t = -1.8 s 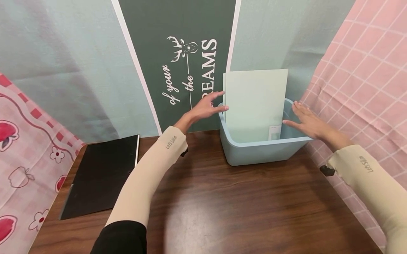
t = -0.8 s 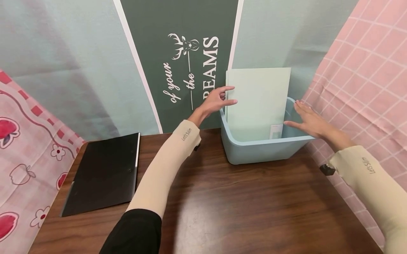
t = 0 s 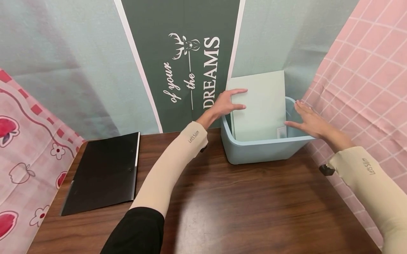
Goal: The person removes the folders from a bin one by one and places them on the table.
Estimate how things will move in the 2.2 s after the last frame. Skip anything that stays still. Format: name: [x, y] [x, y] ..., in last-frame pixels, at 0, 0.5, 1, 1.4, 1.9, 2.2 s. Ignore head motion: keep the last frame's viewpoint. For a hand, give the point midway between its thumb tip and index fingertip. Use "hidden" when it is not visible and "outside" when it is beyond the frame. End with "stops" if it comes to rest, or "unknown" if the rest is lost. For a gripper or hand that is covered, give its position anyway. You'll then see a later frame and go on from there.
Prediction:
pale green folder: [258, 111] [258, 111] [258, 112] [255, 109] [252, 104] [250, 96]
left hand: [252, 98] [249, 100] [249, 100] [248, 98] [243, 93] [240, 88]

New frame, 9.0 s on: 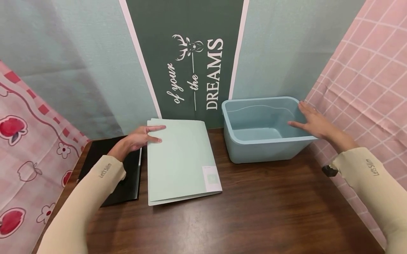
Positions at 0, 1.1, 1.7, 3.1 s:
left hand: [166, 135] [171, 142] [170, 142] [165, 138]

